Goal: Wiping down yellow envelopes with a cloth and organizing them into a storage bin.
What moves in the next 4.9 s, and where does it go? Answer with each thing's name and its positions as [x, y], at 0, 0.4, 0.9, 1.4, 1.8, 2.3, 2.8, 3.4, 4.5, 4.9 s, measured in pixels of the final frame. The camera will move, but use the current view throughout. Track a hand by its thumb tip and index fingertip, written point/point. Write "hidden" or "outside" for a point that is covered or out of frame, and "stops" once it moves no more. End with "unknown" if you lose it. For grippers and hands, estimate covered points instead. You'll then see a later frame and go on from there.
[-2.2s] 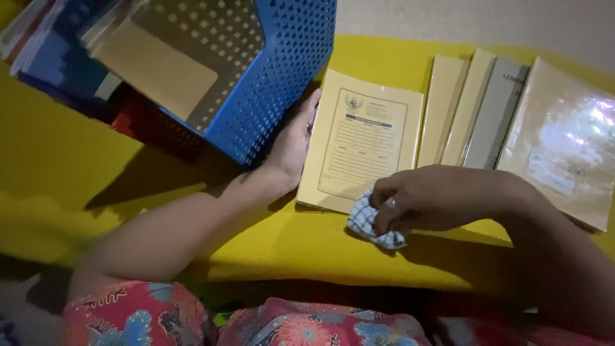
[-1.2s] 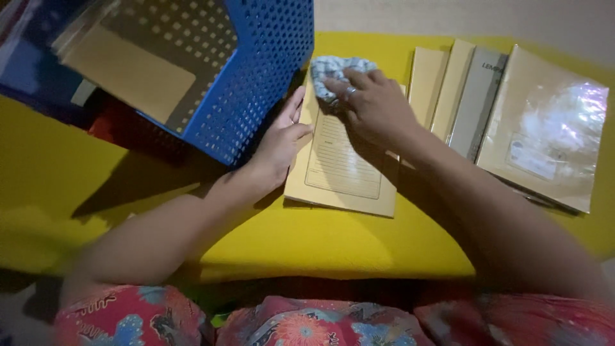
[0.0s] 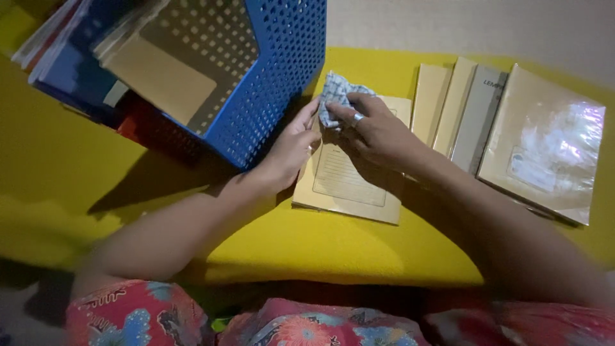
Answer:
green and white checkered cloth: [338, 99] [368, 91] [480, 27] [418, 84] [385, 114] [387, 113] [385, 112] [384, 121] [395, 112] [426, 95]
yellow covered booklet with printed form: [352, 156] [355, 156] [414, 130] [357, 131] [91, 81] [184, 66] [172, 79] stops
yellow covered booklet with green label: [430, 108] [430, 108] [430, 108] [430, 108] [430, 108] [430, 108] [430, 108] [430, 108] [412, 180] [376, 158]
left hand: [323, 128]/[325, 97] [332, 138]/[352, 116] [315, 122]/[310, 87] [315, 163]/[324, 140] [64, 151]/outside [170, 84]/[166, 71] [182, 98]/[100, 68] [321, 172]/[349, 152] [369, 216]/[383, 192] [355, 200]/[343, 188]
right hand: [339, 134]/[328, 106] [355, 114]/[365, 75] [470, 73]/[469, 83] [394, 96]/[392, 107] [390, 105]/[388, 111] [392, 106]/[392, 117] [392, 105]/[392, 115] [387, 125]/[387, 103] [419, 115]/[425, 100] [446, 92]/[445, 87]

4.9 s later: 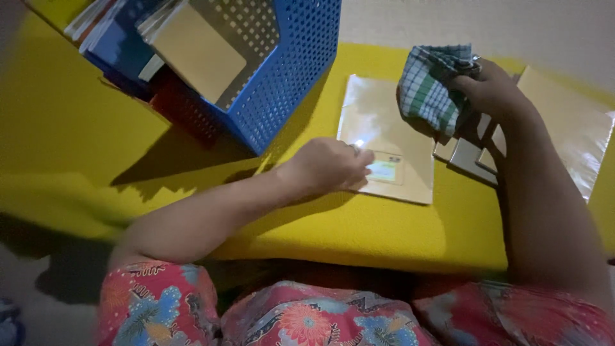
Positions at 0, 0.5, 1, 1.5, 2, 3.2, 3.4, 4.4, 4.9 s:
green and white checkered cloth: [432, 86] [473, 45] [377, 131] [373, 131] [375, 133] [426, 115] [416, 120] [426, 91] [373, 131]
yellow covered booklet with green label: [387, 137] [380, 143] [366, 134] stops
left hand: [365, 178]/[353, 167] [352, 146]/[351, 96] [329, 107]/[328, 80] [333, 106]/[329, 84] [332, 106]/[328, 83] [327, 104]/[327, 86] [325, 102]/[326, 83] [323, 99]/[325, 79] [324, 102]/[336, 88]
right hand: [452, 84]/[450, 79] [495, 46]/[491, 37] [416, 123]/[397, 101] [379, 130]/[393, 105] [407, 137]/[385, 105] [485, 65]/[479, 27] [455, 83]/[453, 39] [447, 88]/[451, 64] [387, 121]/[394, 65]

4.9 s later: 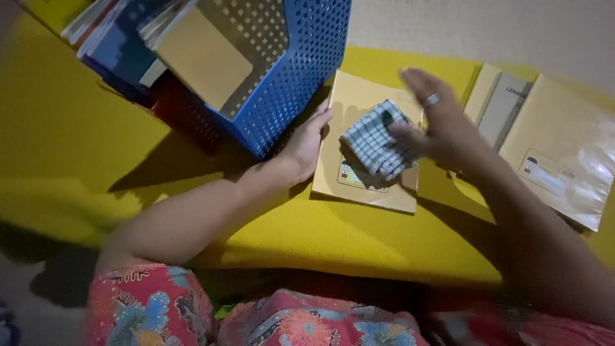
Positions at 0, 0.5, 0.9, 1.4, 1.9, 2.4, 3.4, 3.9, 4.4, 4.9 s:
green and white checkered cloth: [380, 140] [378, 112] [369, 125] [392, 151] [402, 114] [391, 103] [391, 127] [342, 120] [350, 161] [383, 165]
left hand: [329, 110]/[341, 94] [330, 109]/[345, 94] [329, 106]/[346, 96] [335, 112]/[340, 94] [334, 113]/[340, 97] [334, 118]/[343, 98] [335, 115]/[349, 98] [324, 100]/[354, 105] [336, 117]/[348, 98] [333, 118]/[343, 99]
right hand: [394, 131]/[402, 74] [367, 130]/[379, 90] [380, 139]/[368, 106] [416, 160]/[387, 153] [416, 129]/[399, 109] [394, 125]/[384, 100] [405, 150]/[381, 126] [363, 142]/[338, 119] [372, 178]/[343, 164] [406, 173]/[375, 169]

